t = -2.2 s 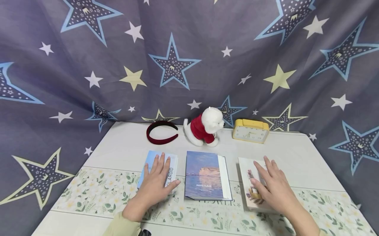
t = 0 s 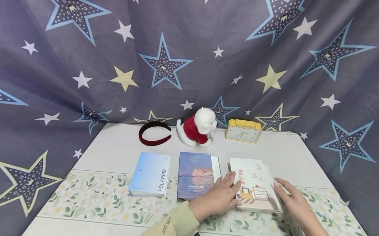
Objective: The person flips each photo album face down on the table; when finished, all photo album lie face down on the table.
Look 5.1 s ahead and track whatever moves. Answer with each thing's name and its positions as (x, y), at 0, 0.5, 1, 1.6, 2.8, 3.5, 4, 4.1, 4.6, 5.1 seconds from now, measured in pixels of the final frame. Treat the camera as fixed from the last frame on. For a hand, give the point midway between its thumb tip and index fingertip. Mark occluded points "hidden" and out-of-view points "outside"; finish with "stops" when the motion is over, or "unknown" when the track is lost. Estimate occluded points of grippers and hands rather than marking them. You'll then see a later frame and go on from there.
left hand: (238, 190) (238, 191) (240, 191) (247, 190) (250, 176) (237, 173) (239, 174) (239, 175) (237, 183) (236, 187)
right hand: (270, 177) (278, 175) (285, 174) (280, 174) (252, 179) (252, 182) (260, 180) (263, 180) (267, 182) (266, 183)

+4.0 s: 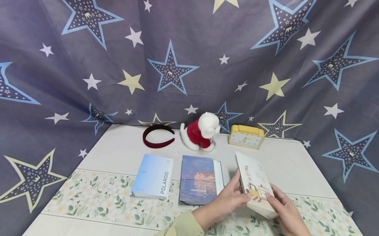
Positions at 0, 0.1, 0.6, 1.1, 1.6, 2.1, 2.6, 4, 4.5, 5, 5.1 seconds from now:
white illustrated photo album: (255, 184) (257, 184) (258, 188) (256, 190) (253, 190) stops
left hand: (241, 179) (242, 180) (239, 188) (238, 192) (238, 195) (225, 185) (203, 180) (201, 172) (200, 172) (191, 167) (189, 166)
right hand: (263, 186) (265, 186) (269, 189) (268, 190) (265, 190) (243, 180) (217, 177) (215, 172) (203, 175) (205, 181) (203, 183)

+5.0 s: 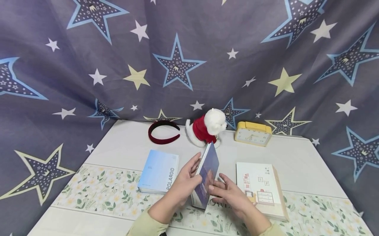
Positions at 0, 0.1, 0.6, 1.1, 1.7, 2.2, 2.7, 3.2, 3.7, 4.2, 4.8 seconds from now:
left hand: (197, 164) (196, 164) (190, 162) (189, 171) (189, 174) (188, 177) (173, 167) (159, 166) (158, 169) (158, 169) (153, 167)
right hand: (211, 178) (209, 180) (213, 178) (218, 179) (218, 178) (216, 178) (199, 178) (181, 178) (168, 179) (168, 178) (176, 171)

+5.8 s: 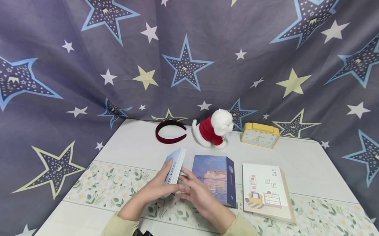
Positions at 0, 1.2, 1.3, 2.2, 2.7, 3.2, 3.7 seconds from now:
light blue Polaroid photo album: (172, 171) (163, 172) (163, 172) (165, 174) stops
left hand: (174, 169) (146, 166) (147, 167) (151, 171) (150, 173) unknown
right hand: (178, 173) (174, 183) (174, 183) (173, 184) (172, 187) stops

